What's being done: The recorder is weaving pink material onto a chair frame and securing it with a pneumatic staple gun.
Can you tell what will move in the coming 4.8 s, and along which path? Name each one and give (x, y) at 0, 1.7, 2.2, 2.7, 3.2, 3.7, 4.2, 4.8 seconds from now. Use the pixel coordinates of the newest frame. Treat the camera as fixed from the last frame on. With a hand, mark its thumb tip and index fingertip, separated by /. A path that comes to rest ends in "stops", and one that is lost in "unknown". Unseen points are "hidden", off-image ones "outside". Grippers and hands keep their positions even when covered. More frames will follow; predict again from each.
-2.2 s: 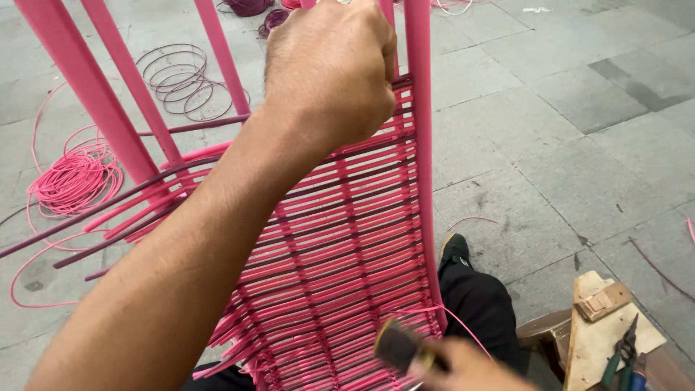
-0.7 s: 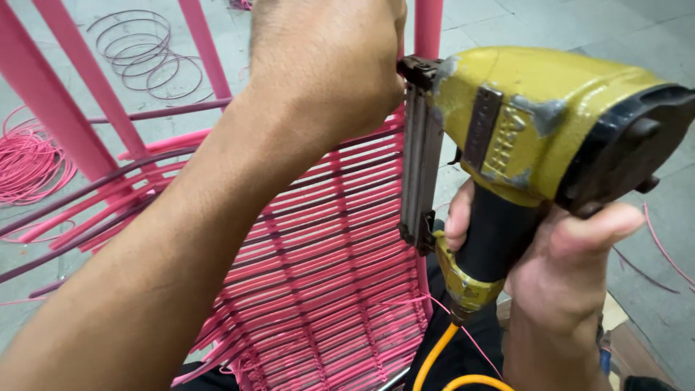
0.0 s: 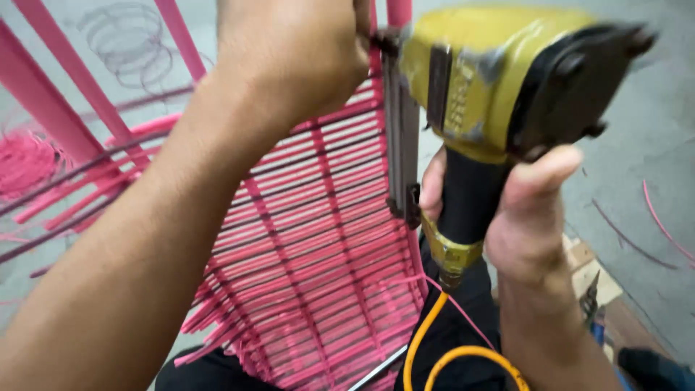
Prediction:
yellow pneumatic staple gun: (483, 114) outside stops
long dark purple strand: (141, 103) (262, 61) (262, 61) (262, 61) (262, 61) (263, 58) (253, 42) (308, 10)
pink strand: (154, 126) (154, 126) (154, 126) (154, 126) (154, 126) (265, 66) (254, 50) (315, 22)
pink strand: hidden (271, 87) (271, 87) (271, 87) (271, 87) (321, 79) (322, 68) (329, 60)
short thin purple strip: hidden (397, 237) (382, 222) (326, 121) (316, 87) (321, 89) (325, 77) (332, 69)
left hand: (359, 44)/(364, 32) (358, 242)/(382, 221) (362, 238)/(373, 226) (297, 144)/(301, 125) (284, 107)/(280, 74) (307, 78)/(300, 71) (303, 65)/(293, 67) (297, 63)/(298, 69)

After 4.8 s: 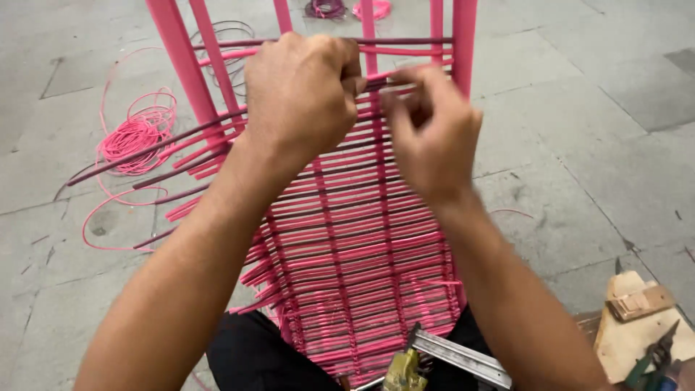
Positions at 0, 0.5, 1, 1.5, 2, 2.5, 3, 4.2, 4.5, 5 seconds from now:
yellow pneumatic staple gun: (429, 364) (435, 306) (442, 240) (450, 163) (412, 145) (407, 145) (414, 141) hidden hidden hidden
long dark purple strand: (364, 41) (360, 38) (362, 28) (369, 24) (369, 37) (372, 35) (376, 31) (332, 39) (342, 41) (363, 45)
pink strand: (367, 50) (358, 51) (356, 45) (357, 42) (352, 55) (355, 54) (361, 48) (343, 36) (357, 38) (372, 37)
pink strand: (375, 77) (374, 77) (376, 67) (388, 61) (399, 67) (402, 64) (404, 61) (378, 89) stops
short thin purple strip: (376, 84) (371, 85) (369, 79) (369, 76) hidden hidden hidden (376, 82) (380, 79) (395, 76)
left hand: (351, 78)/(351, 82) (342, 79)/(340, 83) (343, 75)/(337, 77) (337, 72)/(339, 62) (337, 69)/(340, 57) (338, 66)/(339, 48) (352, 76)/(342, 49) (365, 89)/(348, 84) (361, 87)/(357, 78) (378, 85)/(382, 67)

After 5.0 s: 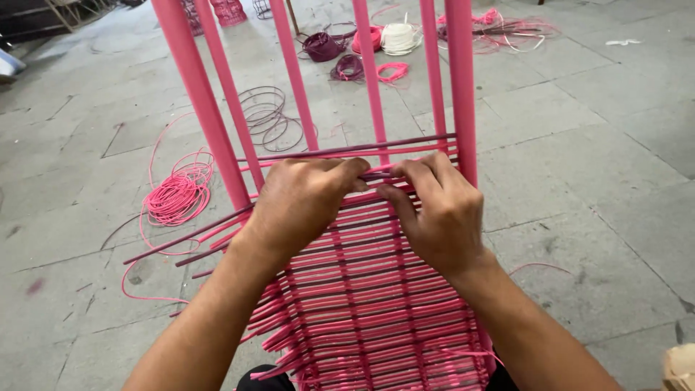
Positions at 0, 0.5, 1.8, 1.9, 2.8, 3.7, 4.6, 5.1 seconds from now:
yellow pneumatic staple gun: hidden hidden outside outside hidden (432, 234) (433, 237) (416, 358)
long dark purple strand: (347, 150) (360, 153) (393, 131) (390, 130) (264, 118) (284, 111) (383, 128) (282, 104)
pink strand: (347, 156) (365, 172) (400, 161) (397, 160) (376, 159) (382, 156) (384, 155) (381, 149)
short thin purple strip: (375, 176) (396, 175) (402, 165) (399, 165) (377, 163) hidden hidden (386, 153)
left hand: (361, 183)/(363, 168) (343, 176)/(345, 167) (377, 159)/(373, 165) (375, 159)/(369, 165) (343, 162)/(353, 154) (346, 162)/(347, 151) (353, 158)/(350, 143) (369, 160)/(349, 152)
right hand: (379, 183)/(398, 169) (441, 176)/(457, 171) outside/(410, 360) outside unknown

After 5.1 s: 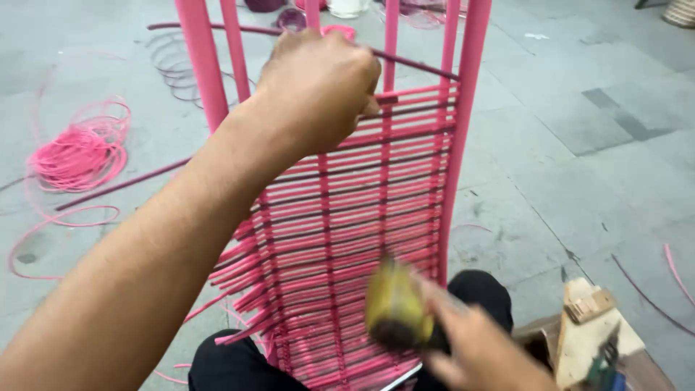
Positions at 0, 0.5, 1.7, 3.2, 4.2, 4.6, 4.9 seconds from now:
yellow pneumatic staple gun: (400, 306) hidden hidden (529, 350) (460, 346) (444, 346) (514, 240)
long dark purple strand: (277, 32) (341, 59) (455, 78) (439, 86) (433, 85) (442, 89) (440, 91)
pink strand: (382, 96) (392, 99) hidden (442, 98) stops
short thin purple strip: (387, 100) (394, 113) (453, 87) (436, 89) (429, 91) hidden hidden
left hand: (368, 107)/(347, 96) (386, 112)/(367, 107) (448, 88)/(449, 74) (417, 90)/(408, 82) (392, 83)/(395, 68) (399, 84)/(402, 79) (397, 85)/(403, 82)
right hand: (429, 349)/(418, 301) (455, 313)/(456, 305) (456, 96)/(465, 82) (435, 140)/(465, 76) unknown

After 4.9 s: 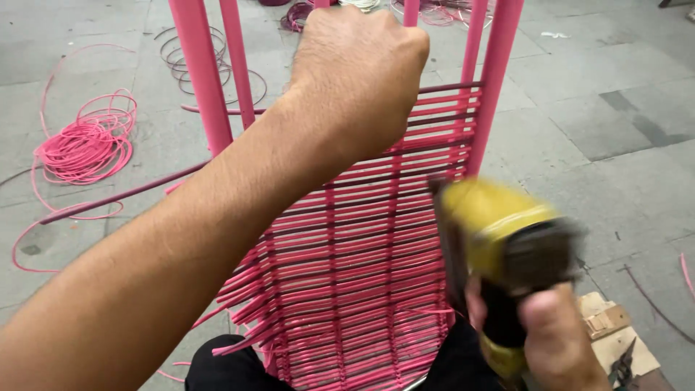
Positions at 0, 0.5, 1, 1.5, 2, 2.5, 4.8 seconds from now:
yellow pneumatic staple gun: (502, 255) (490, 179) (477, 176) (476, 181) (417, 321) (507, 168) hidden
long dark purple strand: (426, 90) (418, 92) (418, 91) (424, 88) (428, 82) (422, 78) (338, 65)
left hand: (379, 83)/(386, 80) (385, 90)/(385, 77) (384, 94)/(387, 76) (388, 85)/(391, 65) (381, 84)/(387, 78) (372, 80)/(379, 70) (435, 257)/(445, 248)
right hand: (545, 296)/(486, 263) (582, 235)/(471, 170) (557, 229)/(477, 141) (512, 241)/(445, 195) (423, 374)/(426, 287) (605, 232)/(476, 174) (473, 320)/(459, 285)

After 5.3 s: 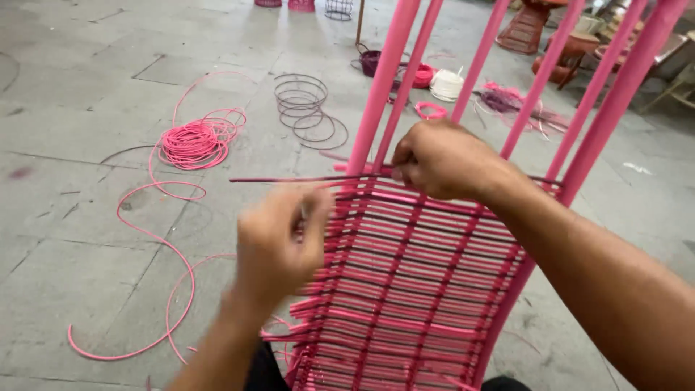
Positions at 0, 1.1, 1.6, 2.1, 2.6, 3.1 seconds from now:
long dark purple strand: (434, 168) (411, 125) (430, 156) (423, 156) stops
pink strand: hidden (396, 117) (428, 163) (422, 163) stops
pink strand: hidden (409, 113) (449, 160) (439, 157) stops
short thin purple strip: hidden hidden hidden hidden (421, 235) (420, 161)
left hand: (325, 200)/(321, 194) (381, 4)/(427, 52) (248, 267)/(250, 267) outside/(348, 377) (387, 234)/(394, 220) (407, 161)/(408, 144)
right hand: (401, 173)/(397, 169) (401, 125)/(416, 125) (458, 168)/(456, 145) outside/(403, 389) (448, 235)/(448, 235) (430, 166)/(441, 165)

